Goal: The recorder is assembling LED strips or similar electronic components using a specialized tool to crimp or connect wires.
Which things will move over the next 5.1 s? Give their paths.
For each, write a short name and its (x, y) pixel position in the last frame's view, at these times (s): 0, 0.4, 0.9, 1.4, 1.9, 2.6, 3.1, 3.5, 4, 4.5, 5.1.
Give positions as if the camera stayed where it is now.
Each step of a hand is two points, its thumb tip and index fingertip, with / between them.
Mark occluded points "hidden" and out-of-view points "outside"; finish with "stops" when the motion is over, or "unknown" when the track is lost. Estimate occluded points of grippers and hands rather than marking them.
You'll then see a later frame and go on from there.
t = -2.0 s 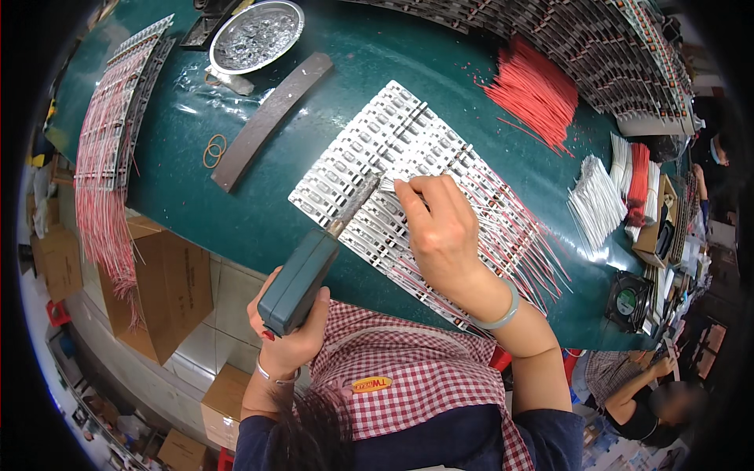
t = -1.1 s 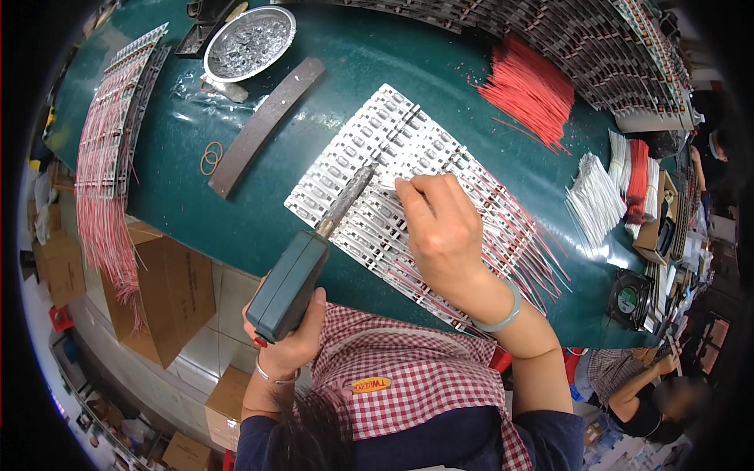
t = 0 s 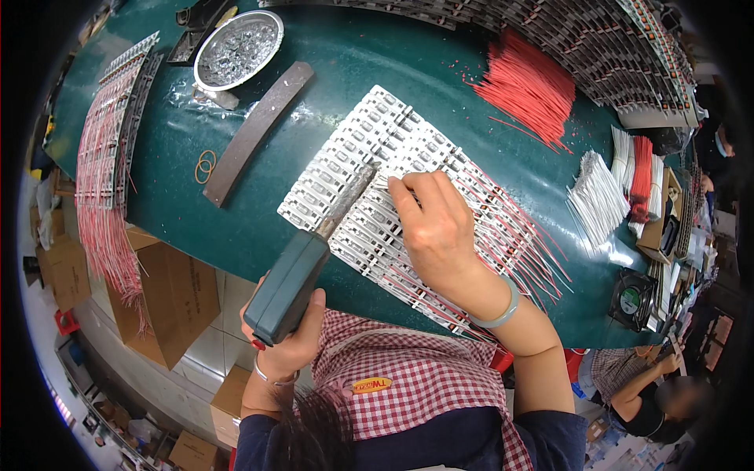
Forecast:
dark green soldering gun: (298, 266) (310, 259) (275, 269) (308, 252) (316, 249) (308, 244) (324, 236) (310, 240) (315, 234) (322, 227) (319, 227)
small bunch of white wires: (386, 181) (387, 182) (387, 183) (394, 173) (393, 173) (400, 163) (401, 163) (400, 162) (405, 156) stops
left hand: (315, 294)/(302, 276) (320, 292)/(311, 279) (299, 301)/(279, 271) (321, 284)/(309, 266) (324, 282)/(316, 269) (323, 276)/(310, 257) (333, 269)/(322, 253) (327, 274)/(315, 255) (330, 268)/(318, 248) stops
right hand: (405, 207)/(399, 183) (405, 209)/(399, 183) (405, 210)/(399, 184) (413, 199)/(408, 173) (411, 198)/(407, 174) (420, 191)/(414, 165) (419, 189)/(414, 163) (417, 188)/(413, 164) (422, 185)/(419, 160) stops

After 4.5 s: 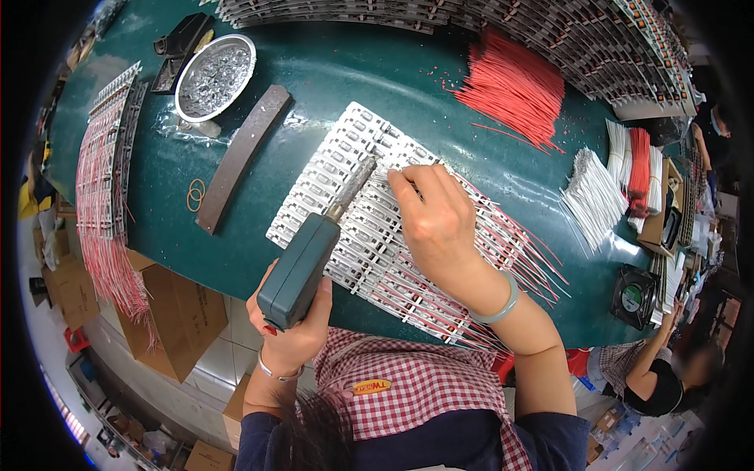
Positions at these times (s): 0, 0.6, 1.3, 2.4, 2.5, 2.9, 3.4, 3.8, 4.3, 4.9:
dark green soldering gun: (310, 248) (307, 249) (318, 243) (318, 235) (322, 233) (319, 234) (313, 231) (327, 219) (322, 222) (290, 242)
small bunch of white wires: (386, 173) (387, 171) (390, 170) (396, 158) (397, 158) (396, 158) (402, 152) (402, 148) (403, 149) (461, 164)
left hand: (324, 281)/(314, 265) (320, 282)/(308, 265) (327, 277)/(317, 262) (330, 270)/(318, 252) (331, 268)/(321, 250) (331, 269)/(322, 253) (330, 264)/(319, 249) (337, 256)/(326, 242) (336, 262)/(326, 244) (315, 280)/(297, 260)
right hand: (405, 198)/(399, 174) (408, 199)/(399, 176) (410, 195)/(403, 171) (413, 184)/(406, 162) (413, 184)/(407, 160) (413, 183)/(407, 162) (420, 181)/(413, 156) (420, 177)/(414, 154) (425, 176)/(411, 151) (478, 184)/(474, 170)

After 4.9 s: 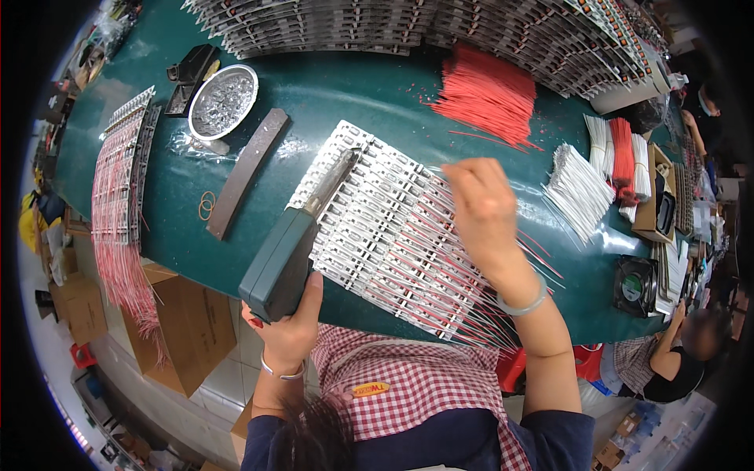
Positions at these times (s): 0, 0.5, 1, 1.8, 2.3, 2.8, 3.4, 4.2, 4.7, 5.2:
dark green soldering gun: (290, 244) (295, 232) (319, 218) (328, 212) (67, 337) (176, 210) (204, 221) (224, 199) (208, 224) (246, 195)
small bunch of white wires: (441, 168) (481, 158) (390, 157) (390, 157) (389, 158) hidden hidden hidden hidden hidden
small bunch of red wires: hidden hidden hidden hidden hidden hidden (467, 104) hidden hidden (480, 84)
left hand: (313, 278)/(296, 261) (319, 270)/(299, 252) (335, 257)/(327, 248) (339, 249)/(331, 242) (111, 279)/(100, 273) (215, 232)/(196, 214) (244, 232)/(230, 220) (257, 238)/(240, 214) (248, 258)/(229, 229) (284, 245)/(269, 217)
right hand: (458, 185)/(452, 172) (489, 175)/(488, 159) (407, 170)/(399, 161) (410, 172)/(397, 160) (406, 175)/(394, 160) (449, 148)/(440, 130) (469, 121)/(467, 117) (512, 78)/(506, 68) (503, 79)/(500, 74) (444, 92)/(442, 86)

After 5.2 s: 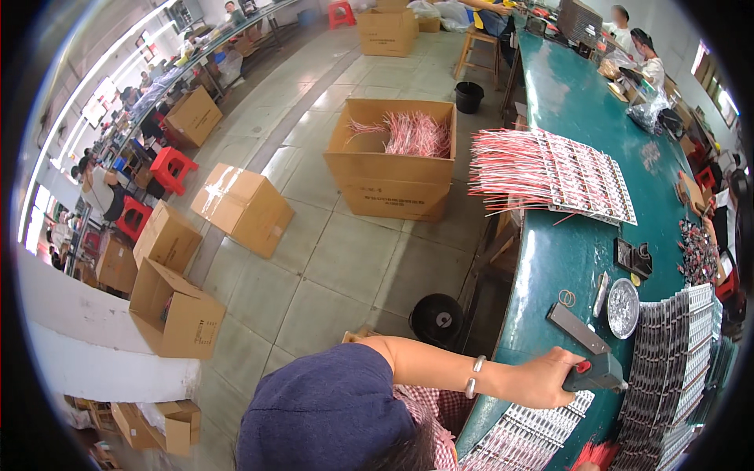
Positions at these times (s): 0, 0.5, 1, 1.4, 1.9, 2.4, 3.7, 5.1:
dark green soldering gun: (601, 372) (576, 349) (569, 384) (559, 390) (556, 397) (559, 388) (553, 383) (547, 386)
small bunch of red wires: (589, 462) (575, 466) (562, 441) (560, 435) (560, 434) (561, 433) (558, 433) (556, 431)
left hand: (569, 394)/(580, 378) (561, 382)/(569, 366) (546, 407)/(561, 391) (539, 405)/(551, 394) (537, 408)/(544, 402) (540, 404)/(550, 393) (534, 400)/(543, 392) (529, 400)/(538, 392)
right hand: (586, 441)/(590, 439) (567, 469)/(569, 462) (556, 447)/(566, 439) (550, 441)/(566, 431) (551, 439)/(566, 431) (552, 439)/(567, 431) (548, 438)/(565, 429) (546, 434)/(561, 428)

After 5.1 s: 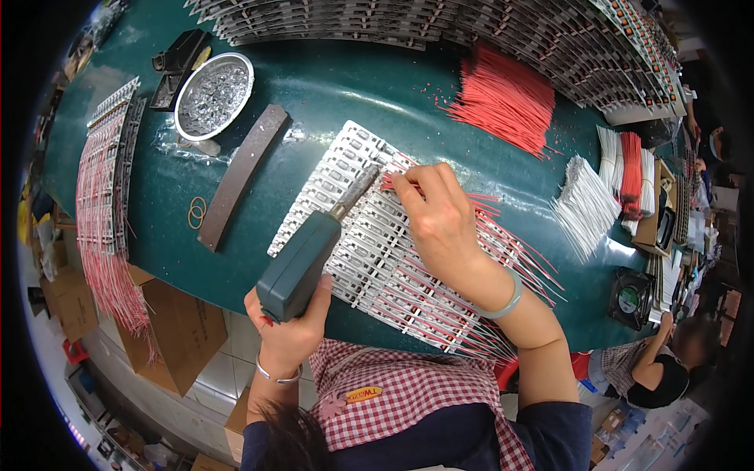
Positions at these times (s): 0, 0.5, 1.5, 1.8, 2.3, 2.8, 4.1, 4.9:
dark green soldering gun: (310, 246) (294, 257) (298, 261) (293, 265) (302, 266) (295, 270) (160, 254) (296, 277)
small bunch of red wires: (408, 186) (404, 194) (400, 197) (399, 195) (395, 206) (393, 207) (394, 206) (387, 215)
left hand: (327, 279)/(314, 267) (314, 286)/(298, 272) (317, 293)/(305, 281) (312, 293)/(297, 281) (315, 296)/(302, 285) (313, 300)/(300, 290) (197, 273)/(174, 247) (311, 311)/(296, 290)
right hand: (409, 203)/(402, 178) (407, 207)/(401, 186) (401, 211)/(395, 189) (401, 211)/(395, 190) (395, 220)/(389, 199) (396, 221)/(389, 200) (398, 221)/(391, 201) (392, 229)/(382, 207)

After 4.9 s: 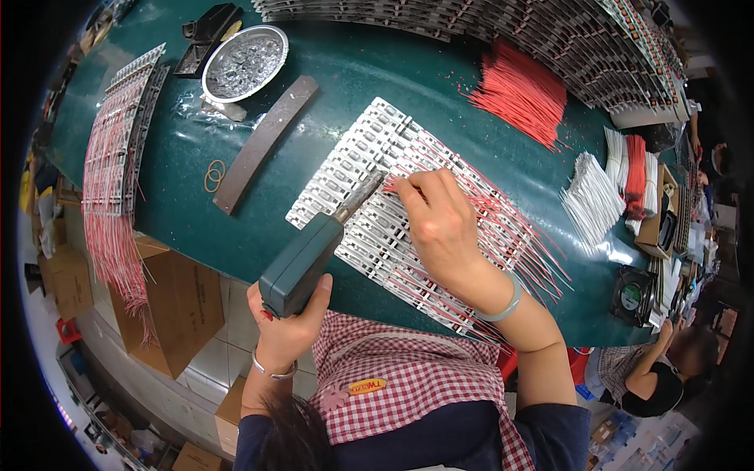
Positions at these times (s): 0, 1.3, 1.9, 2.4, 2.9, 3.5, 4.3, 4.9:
dark green soldering gun: (312, 246) (318, 242) (303, 247) (294, 252) (305, 258) (304, 259) (299, 269) (293, 273)
small bunch of red wires: (408, 190) (407, 187) (407, 186) (408, 193) (401, 199) (401, 198) (394, 206) (392, 207)
left hand: (325, 282)/(312, 260) (327, 273)/(316, 261) (318, 279)/(306, 263) (310, 286)/(292, 258) (319, 294)/(303, 268) (319, 289)/(307, 279) (313, 296)/(305, 287) (311, 301)/(300, 291)
right hand: (412, 205)/(404, 181) (409, 203)/(403, 180) (409, 201)/(402, 180) (413, 208)/(405, 185) (405, 211)/(398, 192) (404, 212)/(398, 192) (401, 219)/(388, 202) (397, 224)/(388, 201)

